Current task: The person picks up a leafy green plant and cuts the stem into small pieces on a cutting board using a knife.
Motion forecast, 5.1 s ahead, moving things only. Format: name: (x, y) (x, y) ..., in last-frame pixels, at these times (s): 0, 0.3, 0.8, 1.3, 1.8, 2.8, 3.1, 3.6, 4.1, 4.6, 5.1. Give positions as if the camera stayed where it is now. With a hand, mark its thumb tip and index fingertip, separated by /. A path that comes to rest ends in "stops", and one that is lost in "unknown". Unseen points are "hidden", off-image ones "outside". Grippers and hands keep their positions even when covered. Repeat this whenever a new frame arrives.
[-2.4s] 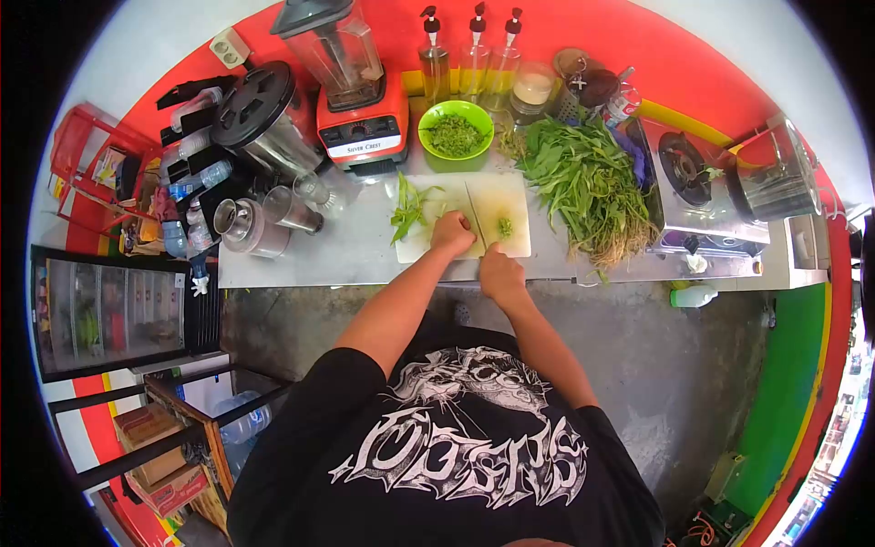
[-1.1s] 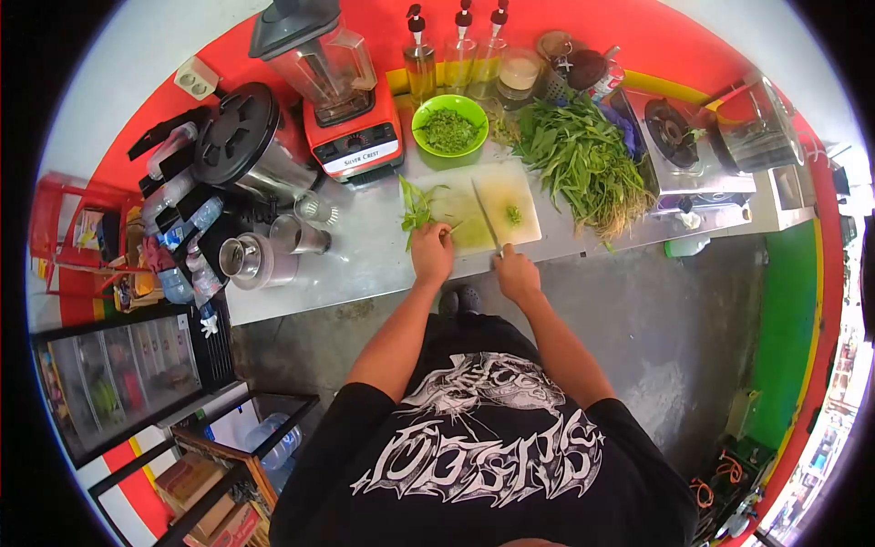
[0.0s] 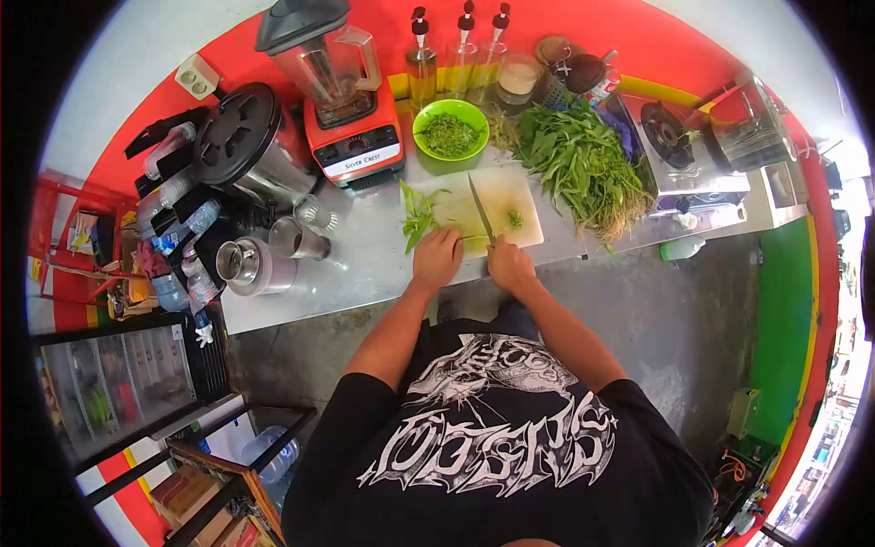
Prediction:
kitchen knife: (481, 212) (485, 220) (483, 216) (478, 215) (475, 207) (472, 214) (473, 215) (470, 216) (466, 210) (465, 215) (463, 219)

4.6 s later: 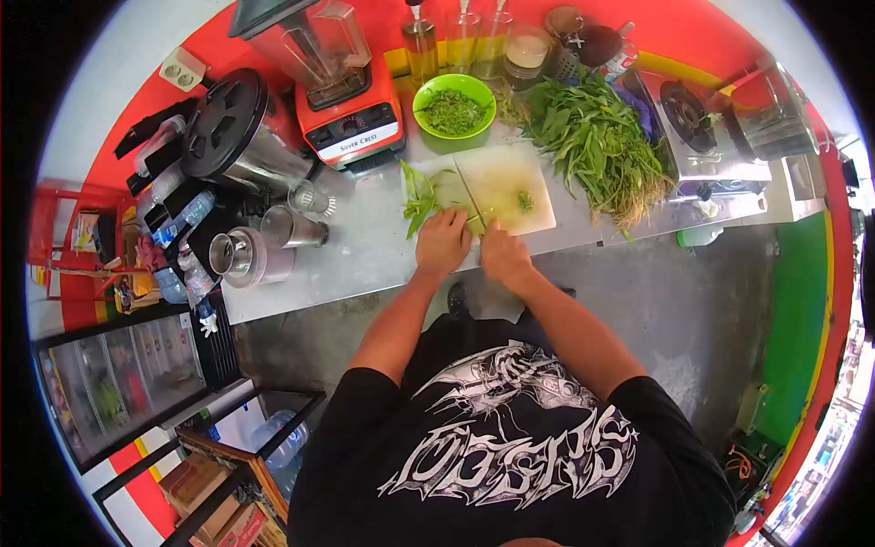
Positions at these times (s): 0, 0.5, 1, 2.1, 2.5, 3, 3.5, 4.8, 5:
right hand: (489, 239)/(496, 230) (488, 244)/(494, 227) (488, 245)/(492, 225) (484, 241)/(491, 232) (497, 236)/(510, 234) (501, 232)/(514, 233) (497, 241)/(510, 242) stops

